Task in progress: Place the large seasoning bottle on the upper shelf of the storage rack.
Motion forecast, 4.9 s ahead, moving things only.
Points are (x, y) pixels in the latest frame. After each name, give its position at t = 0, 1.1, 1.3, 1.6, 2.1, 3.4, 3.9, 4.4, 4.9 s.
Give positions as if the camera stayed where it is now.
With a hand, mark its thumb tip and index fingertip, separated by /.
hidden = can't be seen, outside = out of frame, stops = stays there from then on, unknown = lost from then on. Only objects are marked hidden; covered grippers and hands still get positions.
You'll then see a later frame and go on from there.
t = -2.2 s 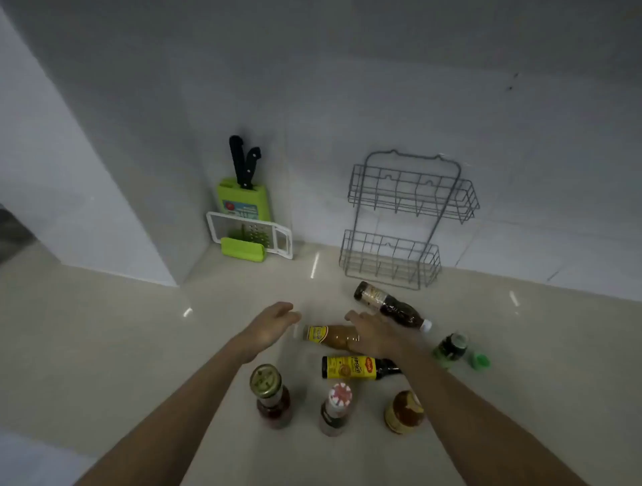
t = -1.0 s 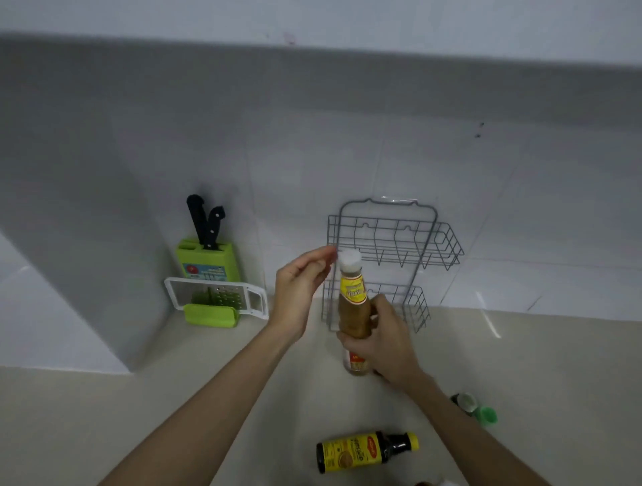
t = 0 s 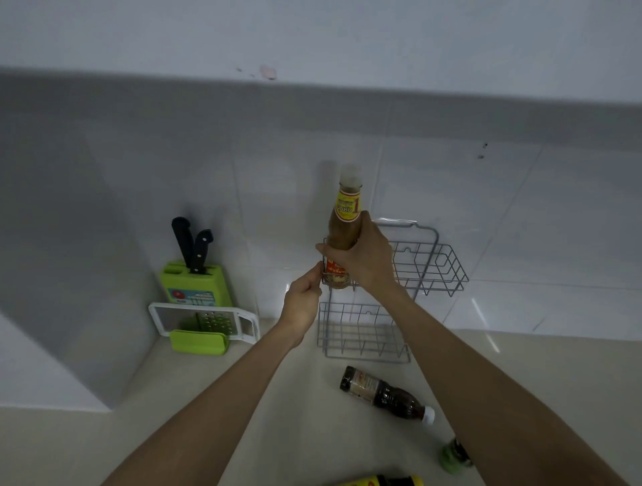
dark plastic bottle with white cap: (385, 396) (380, 392) (381, 393) (383, 379) (415, 229) (375, 245) stops
Maggi bottle with yellow cap: (379, 482) (379, 482) (379, 482) (379, 482) (379, 482) (379, 482) (379, 482) (379, 482) outside
left hand: (315, 288)/(321, 263) (349, 372)/(347, 345) (348, 373)/(347, 346) (340, 362)/(339, 329) (344, 245)/(317, 222) (345, 247)/(332, 231) (344, 256)/(324, 234) (331, 429)/(340, 421) (322, 450)/(329, 435)
right hand: (317, 245)/(348, 222) (396, 414)/(400, 385) (399, 411)/(402, 384) (381, 382)/(394, 362) (426, 213)/(447, 203) (371, 237)/(375, 228) (370, 252)/(380, 235) (398, 481)/(392, 444) (391, 461)/(399, 451)

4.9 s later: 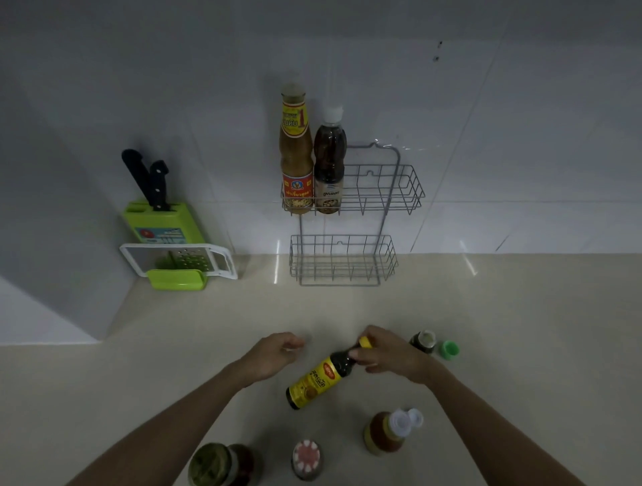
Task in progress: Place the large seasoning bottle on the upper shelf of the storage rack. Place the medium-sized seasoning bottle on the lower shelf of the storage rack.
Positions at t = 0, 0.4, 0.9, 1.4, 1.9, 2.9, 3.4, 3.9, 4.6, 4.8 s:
Maggi bottle with yellow cap: (324, 376) (366, 232) (362, 156) (358, 166) stops
red sauce bottle with dark green label: (232, 465) (232, 465) hidden hidden hidden (226, 480) (196, 446) (194, 447) (188, 474) (204, 425)
gold metal bottle cap: (210, 465) (210, 465) hidden hidden hidden (217, 425) (211, 327) (207, 327) (226, 348) (233, 321)
left hand: (293, 355)/(301, 344) (295, 255)/(272, 224) (326, 197)/(294, 151) (321, 205)/(289, 152) (315, 212)/(273, 162) (247, 459)/(242, 451) (233, 422)/(231, 412) (225, 428)/(235, 408) (216, 452)/(229, 433) (237, 395)/(238, 385)
right hand: (352, 357)/(361, 350) (388, 199)/(387, 188) (369, 124)/(376, 110) (350, 188)/(357, 162) (344, 202)/(366, 172) (201, 477)/(203, 435) (176, 381)/(186, 359) (184, 362)/(179, 333) (185, 388)/(200, 352) (186, 321)/(196, 310)

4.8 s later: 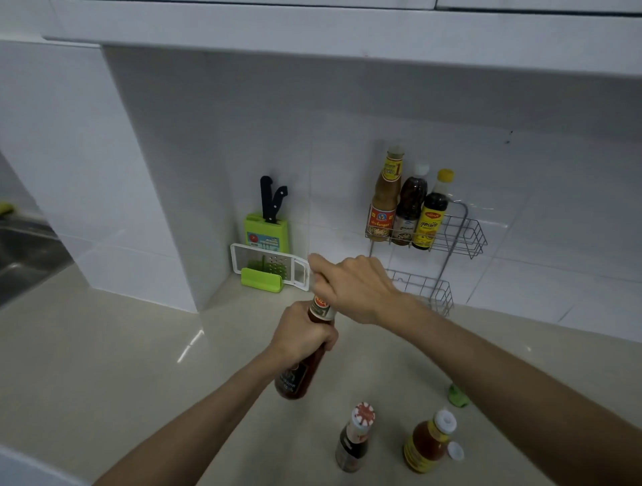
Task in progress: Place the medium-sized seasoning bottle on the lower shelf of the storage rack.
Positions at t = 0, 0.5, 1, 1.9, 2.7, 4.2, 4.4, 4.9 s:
red sauce bottle with dark green label: (307, 352) (317, 334) (348, 290) (381, 270) (370, 272) stops
gold metal bottle cap: (338, 286) (351, 252) (361, 226) (388, 258) (376, 246) stops
dark oyster sauce bottle with pink label: (354, 441) (354, 441) (354, 441) hidden hidden (355, 408) (356, 401) (355, 385)
red and white bottle cap: (364, 413) (364, 413) (364, 413) hidden hidden (388, 340) (389, 333) (394, 323)
left hand: (326, 345)/(327, 340) (343, 321)/(335, 312) (358, 340)/(350, 308) (357, 302)/(355, 279) (354, 305)/(359, 281) (404, 386)/(384, 408) (397, 384)/(383, 399) (389, 370)/(383, 382)
right hand: (316, 273)/(320, 270) (326, 266)/(342, 284) (339, 232)/(353, 243) (371, 275)/(382, 264) (366, 269)/(376, 264) (386, 356)/(372, 331) (391, 353)/(373, 325) (375, 324)/(403, 328)

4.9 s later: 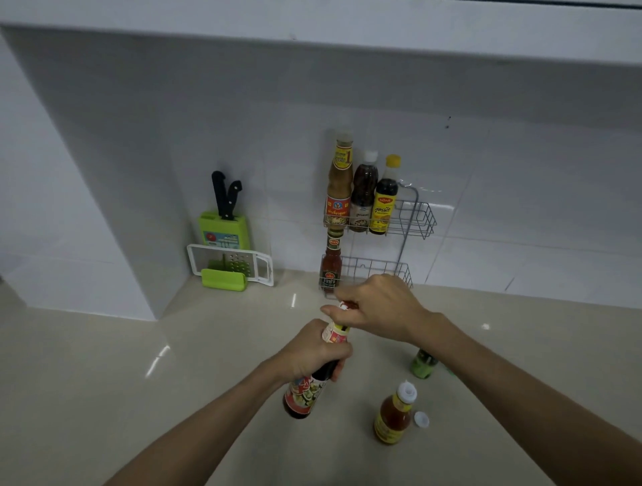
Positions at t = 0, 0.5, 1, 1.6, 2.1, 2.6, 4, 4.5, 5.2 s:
dark oyster sauce bottle with pink label: (315, 370) (312, 364) (309, 366) (336, 316) (350, 294) (358, 257) (351, 268) stops
red and white bottle cap: (347, 306) (347, 301) hidden hidden (368, 252) (367, 246) (355, 240) stops
orange chili sauce bottle with yellow label: (394, 416) (394, 416) (394, 416) (394, 416) (394, 416) (394, 416) (394, 416) (390, 415) (389, 381)
white bottle cap: (421, 420) (421, 420) (421, 420) (421, 420) (421, 420) (421, 420) (421, 420) (419, 388) (415, 330)
left hand: (347, 352)/(342, 364) (349, 350)/(340, 361) (341, 352)/(334, 365) (344, 352)/(337, 318) (353, 338)/(342, 304) (331, 283)/(319, 261) (343, 340)/(348, 313) (400, 435)/(404, 398) (415, 384)/(413, 359)
right hand: (328, 308)/(357, 309) (333, 300)/(354, 301) (323, 300)/(344, 305) (339, 253)/(350, 266) (343, 298)/(349, 276) (350, 265)/(358, 254) (387, 305)/(379, 295) (420, 432)/(401, 415) (421, 326)/(422, 332)

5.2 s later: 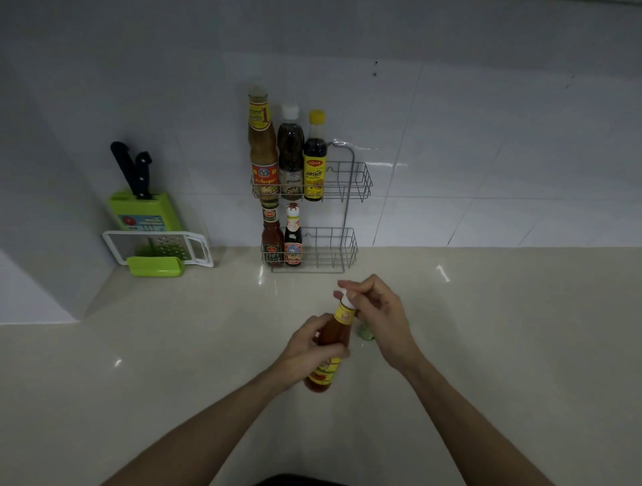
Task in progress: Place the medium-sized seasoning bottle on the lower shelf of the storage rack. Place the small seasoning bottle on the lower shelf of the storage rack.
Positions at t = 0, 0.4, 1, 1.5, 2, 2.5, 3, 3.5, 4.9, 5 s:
orange chili sauce bottle with yellow label: (330, 350) (309, 300) (295, 287) (291, 305) (308, 274) (311, 264) (315, 227) (310, 235) stops
white bottle cap: (348, 299) (313, 237) hidden hidden hidden (319, 220) (325, 211) (312, 210) stops
left hand: (350, 352)/(349, 327) (328, 285)/(333, 281) (318, 285)/(309, 281) (319, 292)/(314, 289) (329, 300)/(323, 273) (325, 308)/(310, 274) (301, 264)/(290, 227) (299, 266)/(287, 230) (341, 316)/(338, 285) (359, 329)/(355, 296)
right hand: (352, 294)/(353, 300) (315, 235)/(320, 233) (316, 221)/(337, 244) (294, 222)/(321, 252) (302, 199)/(319, 213) (304, 262)/(311, 238) (309, 235)/(319, 219) (305, 238)/(313, 218) (396, 319)/(382, 299) (394, 336)/(390, 312)

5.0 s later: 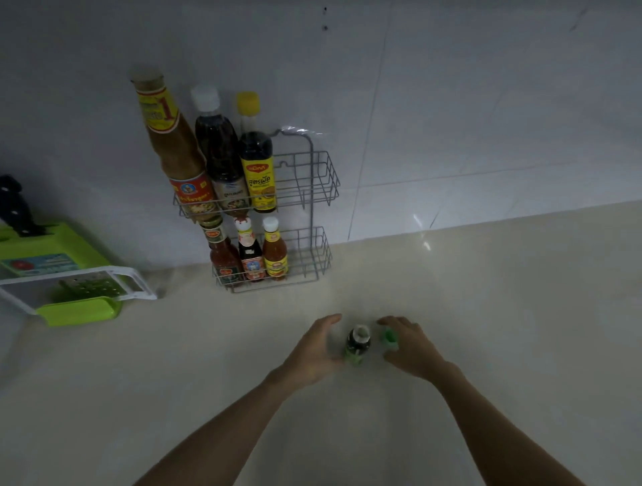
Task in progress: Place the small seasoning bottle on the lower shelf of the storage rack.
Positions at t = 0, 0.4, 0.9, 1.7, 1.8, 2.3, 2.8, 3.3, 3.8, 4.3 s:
small dark bottle with green label: (357, 344) (354, 334) (325, 337) (315, 356) (316, 358) (310, 343) (318, 322) (316, 278) (302, 254) (301, 256)
green bottle cap: (390, 340) (386, 317) (351, 312) (336, 320) (335, 322) (327, 311) (329, 276) (332, 248) (302, 235) (301, 240)
left hand: (349, 362)/(339, 318) (365, 351)/(359, 335) (342, 349)/(338, 323) (332, 364)/(337, 339) (332, 367)/(337, 342) (328, 352)/(329, 327) (341, 333)/(330, 313) (305, 327)/(285, 281) (286, 285)/(278, 245) (278, 293)/(272, 250)
right hand: (388, 357)/(381, 326) (382, 328)/(383, 309) (358, 321)/(340, 302) (341, 329)/(329, 319) (334, 331)/(325, 317) (321, 315)/(320, 299) (328, 288)/(341, 292) (320, 253)/(326, 247) (297, 246)/(297, 231) (301, 255)/(305, 228)

